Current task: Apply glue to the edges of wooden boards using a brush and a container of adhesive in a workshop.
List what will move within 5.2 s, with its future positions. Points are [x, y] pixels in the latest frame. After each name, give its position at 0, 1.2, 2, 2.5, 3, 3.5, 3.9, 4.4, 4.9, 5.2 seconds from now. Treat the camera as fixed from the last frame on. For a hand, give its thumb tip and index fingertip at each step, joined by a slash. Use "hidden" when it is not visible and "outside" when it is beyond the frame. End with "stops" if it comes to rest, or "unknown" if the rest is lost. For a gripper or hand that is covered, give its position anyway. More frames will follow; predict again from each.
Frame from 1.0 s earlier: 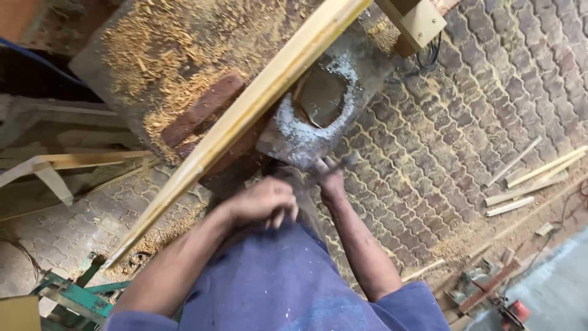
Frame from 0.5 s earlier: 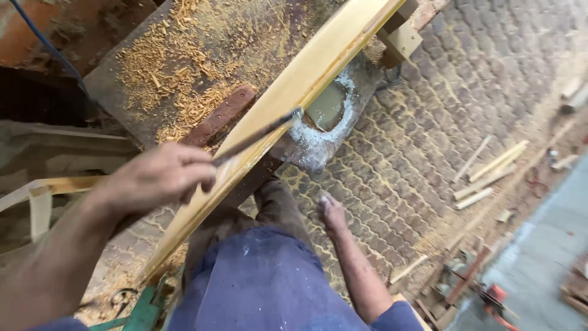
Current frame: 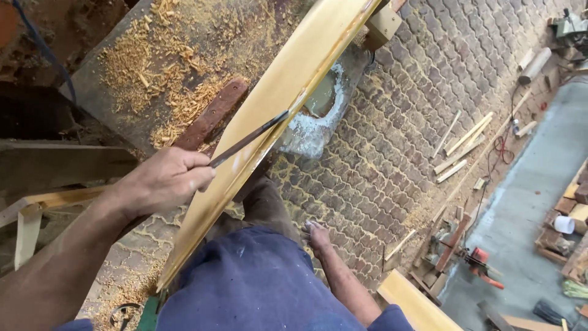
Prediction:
thin dark glue brush: [230, 153] [262, 97] [281, 85] [192, 196] [134, 174] [166, 216] [187, 244] [227, 222] [297, 217] [327, 210]
flat board with pool of glue: [322, 103] [322, 103] [322, 103] [322, 103] [322, 103] [322, 103] [383, 38] outside outside outside
left hand: [213, 174]/[202, 193] [247, 115]/[242, 122] [259, 98]/[248, 107] [176, 225]/[170, 238] [140, 204]/[146, 203] [108, 194]/[116, 199] [155, 229]/[161, 236] [244, 223]/[256, 226] [308, 217]/[312, 216] [335, 209]/[336, 208]
right hand: [307, 223]/[306, 220] [314, 214]/[313, 210] [321, 208]/[319, 205] [327, 191]/[325, 188] [402, 20]/[385, 6] [377, 64]/[370, 64] [361, 97]/[353, 97] [440, 37]/[426, 31] outside outside

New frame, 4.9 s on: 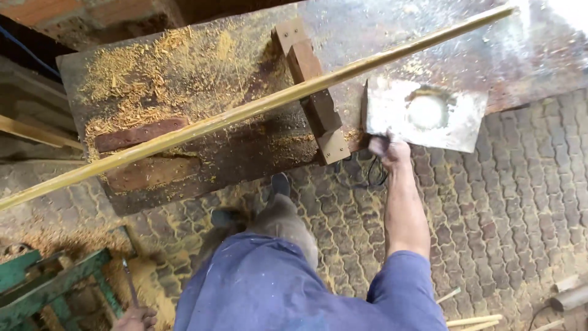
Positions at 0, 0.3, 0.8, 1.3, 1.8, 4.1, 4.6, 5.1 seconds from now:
thin dark glue brush: [133, 294] [159, 311] outside outside outside hidden hidden [183, 238]
flat board with pool of glue: [425, 113] [412, 112] stops
triangular pale wooden board: outside outside outside outside outside outside [198, 289] [304, 206]
left hand: [144, 303]/[150, 305] [167, 316]/[172, 316] outside [176, 330]/[182, 329] outside unknown
right hand: [394, 130]/[385, 129] [300, 153]/[293, 143] [264, 122]/[258, 111] [259, 109]/[249, 106] [237, 167]/[240, 176] outside [234, 285]/[239, 274] [321, 266]/[323, 268]

